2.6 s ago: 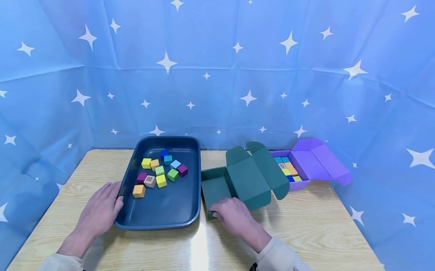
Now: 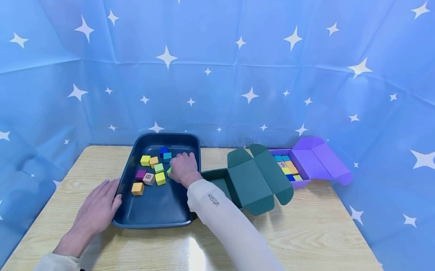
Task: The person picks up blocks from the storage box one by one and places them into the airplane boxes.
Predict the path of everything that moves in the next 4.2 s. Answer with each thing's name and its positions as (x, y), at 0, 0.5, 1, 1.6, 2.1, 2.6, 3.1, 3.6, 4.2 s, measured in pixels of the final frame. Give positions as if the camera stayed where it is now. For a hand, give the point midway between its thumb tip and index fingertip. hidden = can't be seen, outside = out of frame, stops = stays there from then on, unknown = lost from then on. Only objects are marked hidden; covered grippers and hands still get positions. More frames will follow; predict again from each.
green block: (170, 172) (169, 173) (168, 170) (192, 161) (214, 160) (213, 177) (209, 182) (207, 182) (205, 184)
left hand: (125, 186) (125, 186) (125, 186) (127, 180) (131, 173) unknown
right hand: (176, 171) (176, 171) (176, 171) (197, 163) (217, 161) (217, 178) (213, 181) stops

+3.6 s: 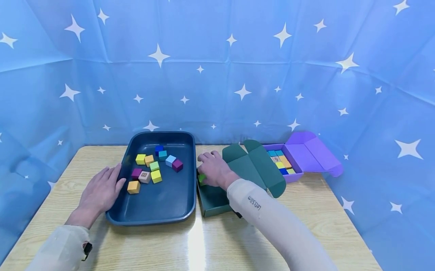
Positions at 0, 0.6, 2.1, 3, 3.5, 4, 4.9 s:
right hand: (206, 179) (206, 179) (205, 163) (182, 165) (181, 164) (181, 164) (183, 160)

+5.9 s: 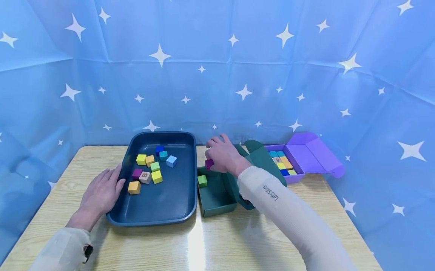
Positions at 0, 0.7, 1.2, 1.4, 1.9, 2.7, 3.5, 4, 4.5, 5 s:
purple block: (209, 164) (210, 176) stops
right hand: (215, 165) (217, 177) (216, 179) (215, 178) (214, 177) (201, 164) (161, 174) (158, 174) stops

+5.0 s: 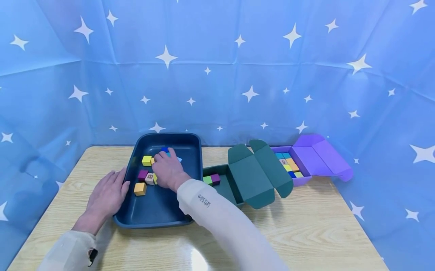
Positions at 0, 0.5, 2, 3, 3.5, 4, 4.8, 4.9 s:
yellow block: (156, 178) (164, 173) (224, 174) (223, 178) stops
right hand: (161, 174) (170, 171) (229, 173) (229, 177) (229, 175) (229, 176) (216, 164) (213, 163)

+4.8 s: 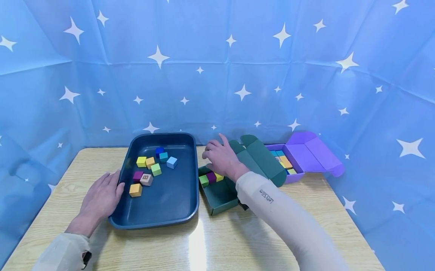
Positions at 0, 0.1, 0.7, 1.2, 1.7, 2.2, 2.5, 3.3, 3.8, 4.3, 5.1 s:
light blue block: (172, 163) (172, 163) (172, 163) (172, 163) (172, 163) (172, 163) (172, 163) (168, 182) (167, 182) (167, 182) (170, 178)
dark blue storage tray: (158, 181) (158, 181) (158, 183) (155, 195) (155, 199) (155, 200) (155, 206) stops
left hand: (127, 176) (127, 176) (126, 178) (121, 191) (123, 187) (129, 169) (128, 175) stops
right hand: (211, 163) (207, 162) (199, 161) (202, 159) (199, 162) (190, 168) (187, 173) (174, 179) stops

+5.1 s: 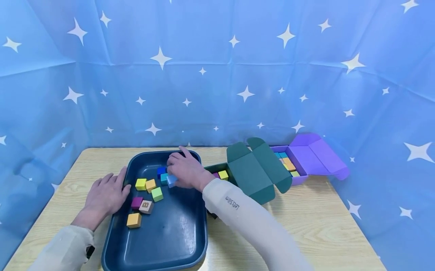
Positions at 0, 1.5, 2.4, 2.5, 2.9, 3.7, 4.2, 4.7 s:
light blue block: (171, 180) (211, 188) stops
right hand: (177, 179) (218, 190) (217, 191) (217, 190) (212, 182) (165, 191) (158, 193) (158, 194)

